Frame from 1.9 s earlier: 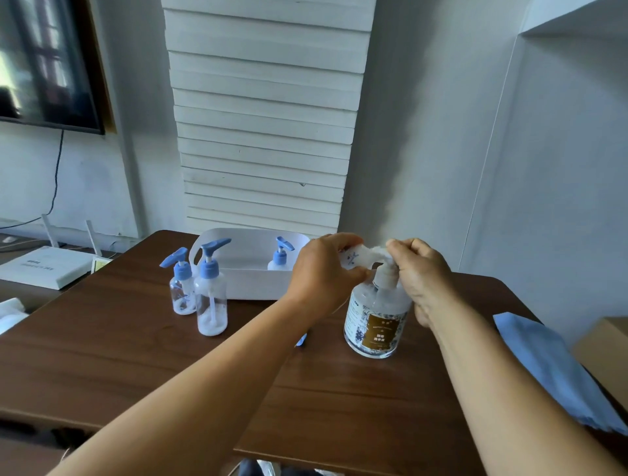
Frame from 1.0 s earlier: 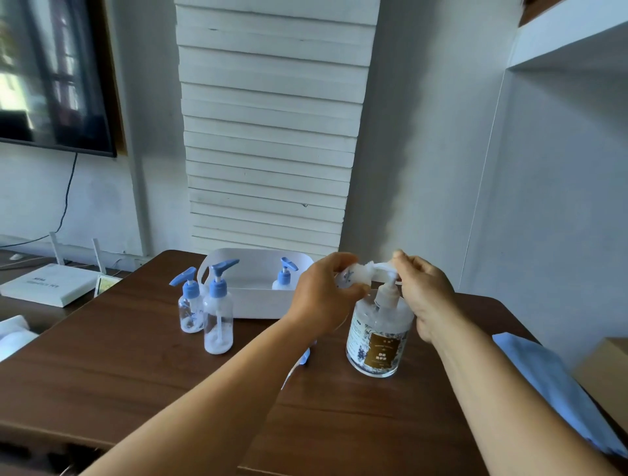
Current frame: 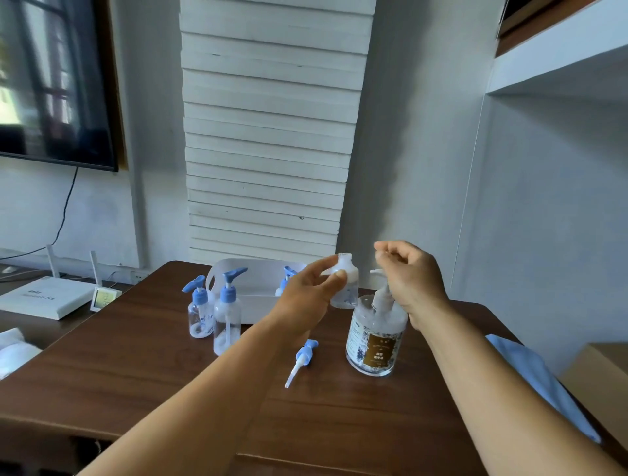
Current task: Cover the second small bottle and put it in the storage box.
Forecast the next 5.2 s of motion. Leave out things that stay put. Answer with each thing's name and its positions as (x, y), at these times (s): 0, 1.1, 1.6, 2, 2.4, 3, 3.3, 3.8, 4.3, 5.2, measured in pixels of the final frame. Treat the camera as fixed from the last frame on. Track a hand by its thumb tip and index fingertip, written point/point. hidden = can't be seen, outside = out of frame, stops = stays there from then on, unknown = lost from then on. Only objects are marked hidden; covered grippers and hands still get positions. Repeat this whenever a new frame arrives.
short clear plastic bottle: (343, 283) (276, 346) (277, 351) (277, 350) (276, 351) (276, 351) (275, 351) (275, 351) (275, 351) (276, 337)
blue pump cap with tube: (304, 356) (300, 334) (294, 285) (279, 315) (278, 315) (280, 322) (279, 321) (280, 318) (279, 317) (284, 302)
left hand: (344, 270)/(343, 257) (282, 343)/(276, 321) (284, 346)/(282, 321) (283, 347)/(286, 325) (285, 347)/(285, 322) (285, 347)/(285, 321) (286, 346)/(284, 322) (286, 348)/(286, 325) (284, 345)/(283, 322) (294, 340)/(280, 316)
right hand: (379, 248)/(372, 244) (301, 333)/(309, 348) (294, 283)/(290, 283) (279, 310)/(274, 312) (269, 321)/(282, 322) (278, 317)/(279, 321) (278, 326)/(285, 324) (270, 327)/(276, 323) (268, 323)/(276, 321) (275, 301)/(287, 282)

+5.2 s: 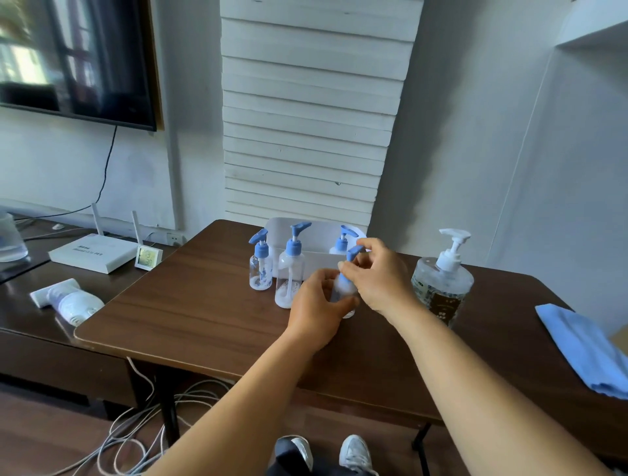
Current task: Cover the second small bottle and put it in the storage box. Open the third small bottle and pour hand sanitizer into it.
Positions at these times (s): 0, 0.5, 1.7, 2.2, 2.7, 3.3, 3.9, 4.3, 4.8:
short clear plastic bottle: (343, 291) (326, 232) hidden hidden (331, 250) stops
blue pump cap with tube: (352, 257) (341, 201) hidden hidden (331, 238) stops
tall clear plastic bottle: (289, 280) (289, 280) (340, 271) (371, 291) (367, 300) (383, 280) (393, 271) (412, 253) (422, 247)
blue pump cap with tube: (295, 239) (295, 239) (340, 234) (377, 242) (365, 245) (350, 279) (366, 311) stops
left hand: (359, 295)/(343, 271) (327, 271)/(322, 252) (345, 241)/(340, 233) (392, 250)/(350, 224) (373, 255)/(376, 260) (359, 288)/(348, 300) (413, 268)/(408, 267) (421, 264)/(414, 247) (430, 254)/(423, 233)
right hand: (340, 257)/(350, 239) (333, 200)/(348, 184) (322, 276)/(323, 254) (359, 277)/(362, 286) (351, 297)/(357, 293) (370, 274)/(382, 272) (397, 278)/(385, 256) (480, 223)/(469, 239) (449, 224)/(450, 235)

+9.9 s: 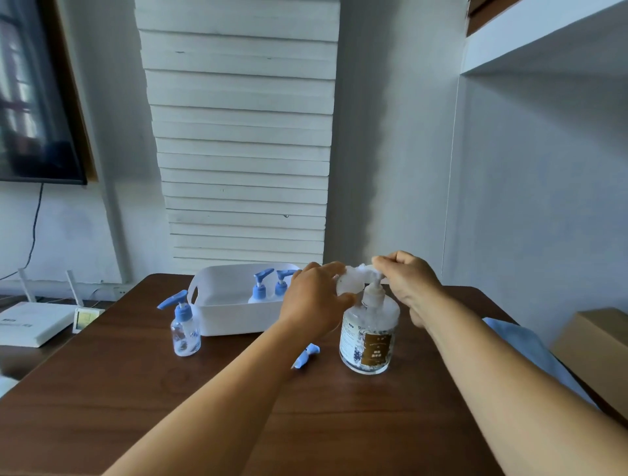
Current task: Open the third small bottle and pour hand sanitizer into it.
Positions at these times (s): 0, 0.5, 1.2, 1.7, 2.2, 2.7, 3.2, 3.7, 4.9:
right hand: (375, 255)/(377, 268) (370, 264)/(370, 276) (370, 263)/(368, 278) (372, 255)/(377, 271) (373, 261)/(376, 276) (371, 260)/(375, 275) (373, 256)/(374, 271) (371, 263)/(372, 277) (371, 263)/(374, 276)

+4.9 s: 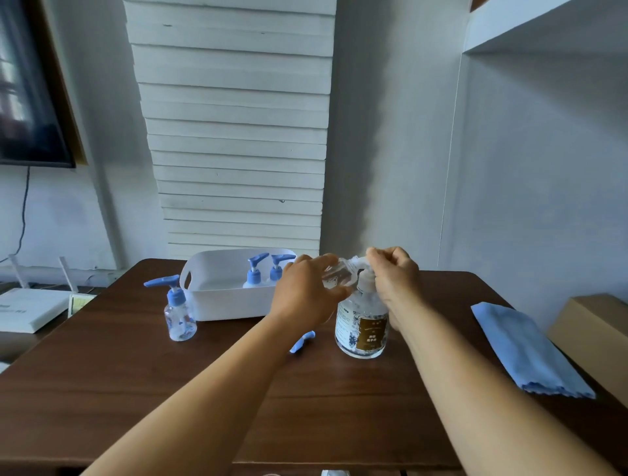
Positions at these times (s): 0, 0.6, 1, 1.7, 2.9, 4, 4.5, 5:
right hand: (368, 247)/(370, 260) (372, 241)/(373, 251) (371, 241)/(371, 251) (370, 239)/(367, 251) (371, 241)/(379, 254) (373, 241)/(382, 253) (369, 248)/(378, 264) (369, 244)/(375, 259)

